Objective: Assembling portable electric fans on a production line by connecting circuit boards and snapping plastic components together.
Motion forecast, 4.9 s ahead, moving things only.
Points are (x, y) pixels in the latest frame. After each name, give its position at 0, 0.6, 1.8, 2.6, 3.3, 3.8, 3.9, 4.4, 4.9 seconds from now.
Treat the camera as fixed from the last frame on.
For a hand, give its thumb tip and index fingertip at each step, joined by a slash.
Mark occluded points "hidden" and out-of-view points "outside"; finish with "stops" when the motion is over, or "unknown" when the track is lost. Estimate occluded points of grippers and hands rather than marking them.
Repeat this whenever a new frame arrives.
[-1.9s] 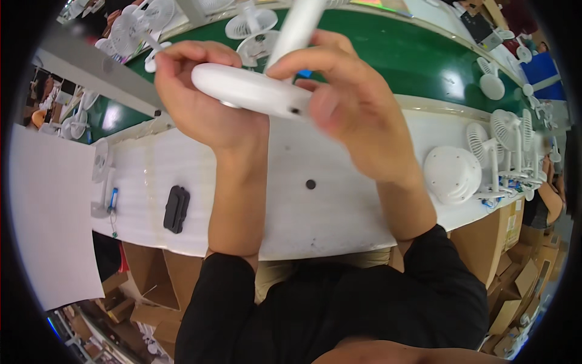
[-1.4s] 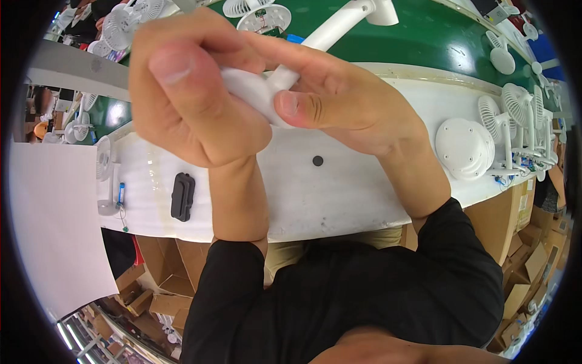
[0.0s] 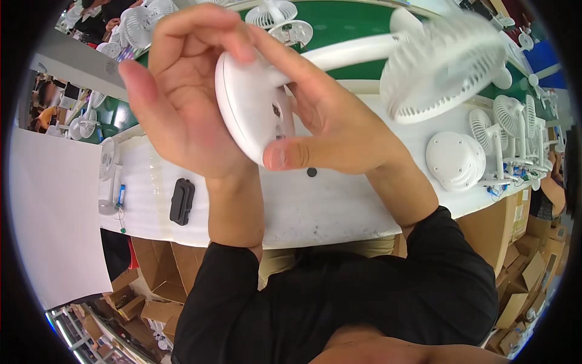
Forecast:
white portable fan: (346, 56) (352, 51) (427, 37) stops
white portable fan: (282, 23) (282, 23) (282, 23) (321, 34) (318, 32) (326, 28) (326, 28) (339, 34) (313, 16)
left hand: (133, 69)/(246, 48) (127, 103)/(239, 58) (218, 24)/(226, 19) (330, 61)/(314, 28) (297, 46)/(293, 31) (306, 49)/(307, 26) (302, 51)/(305, 28) (304, 53)/(315, 41) (277, 31)/(279, 18)
right hand: (264, 160)/(250, 36) (276, 168)/(258, 9) (346, 35)/(336, 14) (355, 57)/(349, 29) (323, 41)/(309, 27) (324, 33)/(317, 26) (324, 35)/(319, 27) (331, 32)/(329, 28) (369, 36)/(364, 45)

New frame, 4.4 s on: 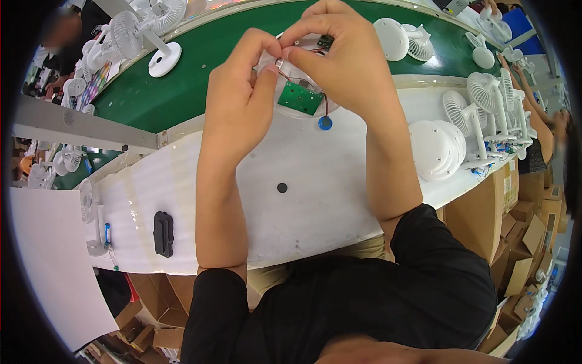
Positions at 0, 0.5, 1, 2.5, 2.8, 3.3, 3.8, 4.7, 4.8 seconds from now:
white portable fan: (296, 77) (269, 45) (272, 41) (261, 17) (273, 7) hidden hidden hidden hidden
round white base cover: (434, 149) (434, 149) (434, 149) (434, 149) (403, 98) hidden hidden hidden hidden
left hand: (268, 74)/(277, 60) (238, 54)/(239, 40) (246, 58)/(246, 46) (215, 19)/(213, 1) (229, 17)/outside outside unknown
right hand: (292, 47)/(290, 44) (332, 43)/(329, 52) (317, 17)/(320, 1) (422, 107)/(429, 98) (385, 114)/(391, 82) (414, 25)/outside unknown

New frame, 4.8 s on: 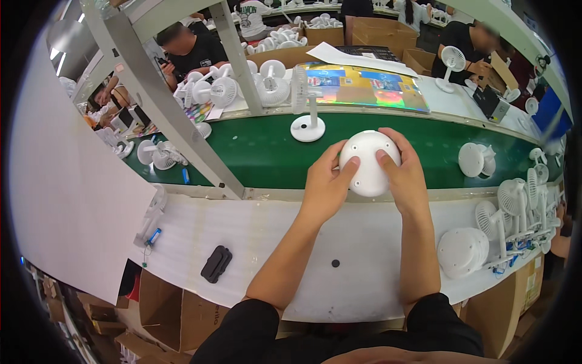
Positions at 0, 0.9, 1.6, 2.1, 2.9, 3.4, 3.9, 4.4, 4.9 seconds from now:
white portable fan: (368, 164) (366, 139) (313, 165) (324, 177) (345, 182) (343, 180) (352, 183) (361, 182) (345, 191)
round white base cover: (369, 163) (364, 152) (298, 179) (297, 192) (312, 198) (306, 197) (307, 198) (312, 209) (303, 213)
left hand: (355, 166)/(348, 144) (358, 178)/(353, 142) (239, 153)/(266, 157) (248, 161)/(286, 160) (259, 175)/(299, 174) (250, 158)/(291, 161) (258, 164)/(306, 166) (295, 203)/(336, 172) (264, 186)/(315, 179)
right hand: (379, 157)/(380, 132) (368, 181)/(376, 142) (307, 203)/(305, 163) (306, 204)/(296, 164) (316, 214)/(305, 163) (310, 217)/(306, 158) (313, 229)/(312, 148) (323, 241)/(317, 147) (313, 234)/(307, 148)

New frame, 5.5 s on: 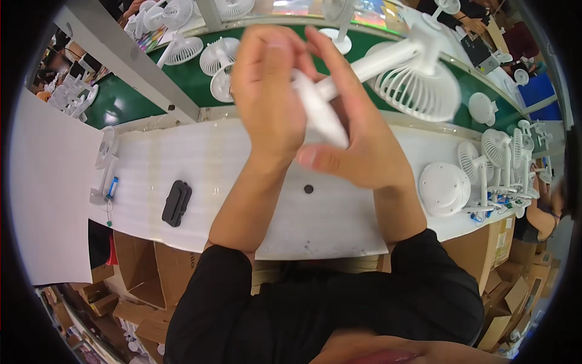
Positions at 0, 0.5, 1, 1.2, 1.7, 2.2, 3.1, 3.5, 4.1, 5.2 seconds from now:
white portable fan: (373, 73) (401, 69) (422, 75) stops
white portable fan: (222, 69) (222, 69) (307, 80) (376, 92) (398, 84) (402, 85) (407, 80) (416, 85) (365, 56) (374, 54)
round white base cover: (314, 114) (390, 74) (434, 92) stops
left hand: (272, 43)/(306, 48) (218, 78)/(220, 68) (270, 79)/(274, 73) (305, 74)/(309, 66) (336, 93)/(337, 82) (317, 77)/(318, 72) (331, 75)/(339, 64) (339, 79)/(347, 70) (303, 61)/(307, 51) (313, 61)/(317, 45)
right hand: (305, 154)/(304, 37) (402, 79)/(414, 62) (337, 84)/(336, 53) (348, 84)/(340, 57) (358, 80)/(358, 63) (356, 80)/(357, 57) (356, 76)/(350, 65) (358, 78)/(358, 69) (388, 65)/(386, 62) (366, 64)/(361, 53)

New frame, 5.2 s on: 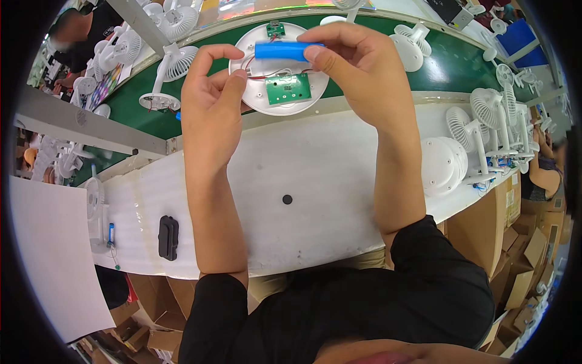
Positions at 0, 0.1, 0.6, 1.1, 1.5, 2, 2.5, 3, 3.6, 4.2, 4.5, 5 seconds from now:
white portable fan: (280, 70) (278, 72) (254, 72) (269, 67) (289, 73) (321, 80) (308, 76) (321, 74) (309, 80) (305, 82) (247, 108) (263, 105)
round white base cover: (441, 166) (441, 166) (441, 166) (441, 166) (427, 170) (339, 79) (307, 74) (337, 146) (315, 141) (303, 140) (210, 172) (193, 173)
left hand: (242, 76)/(242, 55) (240, 77)/(240, 56) (214, 72)/(214, 58) (230, 59)/(230, 45) (255, 71)/(245, 41) (291, 91)/(282, 60) (283, 92)/(271, 53) (290, 163)/(251, 76) (271, 155)/(236, 75) (216, 116)/(262, 89) (107, 128)/(157, 115) (78, 164)/(136, 108)
right hand: (309, 59)/(301, 46) (302, 61)/(296, 50) (272, 63)/(277, 54) (422, 125)/(429, 112) (420, 164)/(424, 146) (354, 59)/(355, 42) (325, 51)/(331, 33) (343, 156)/(400, 78) (326, 148)/(348, 61) (288, 162)/(300, 93) (256, 189)/(221, 122) (230, 188)/(192, 103)

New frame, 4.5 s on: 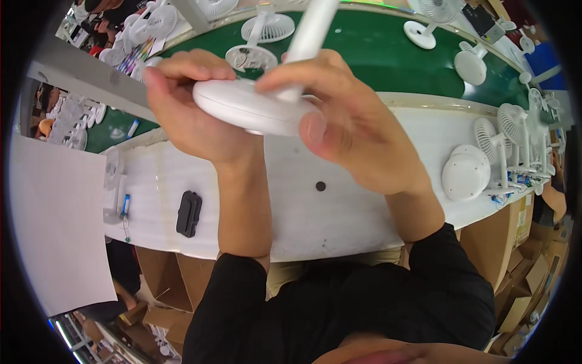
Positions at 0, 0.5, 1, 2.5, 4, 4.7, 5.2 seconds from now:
white portable fan: (286, 75) (311, 76) (359, 65) (371, 61) (358, 29) (404, 49) (404, 49)
white portable fan: (259, 41) (259, 41) (259, 41) (259, 41) (259, 41) (320, 33) (337, 55)
round white base cover: (253, 114) (234, 116) (261, 131) (275, 116) (336, 43) (400, 55) (400, 55)
left hand: (144, 79)/(197, 73) (112, 102)/(182, 60) (113, 125)/(223, 109) (174, 34)/(280, 34) (171, 36)/(193, 11) (244, 23)/(247, 18) (333, 71)/(322, 35)
right hand: (286, 149)/(261, 83) (259, 148)/(231, 68) (263, 160)/(243, 59) (286, 134)/(265, 30) (338, 78)/(331, 15) (333, 41)/(338, 27) (358, 32)/(352, 50)

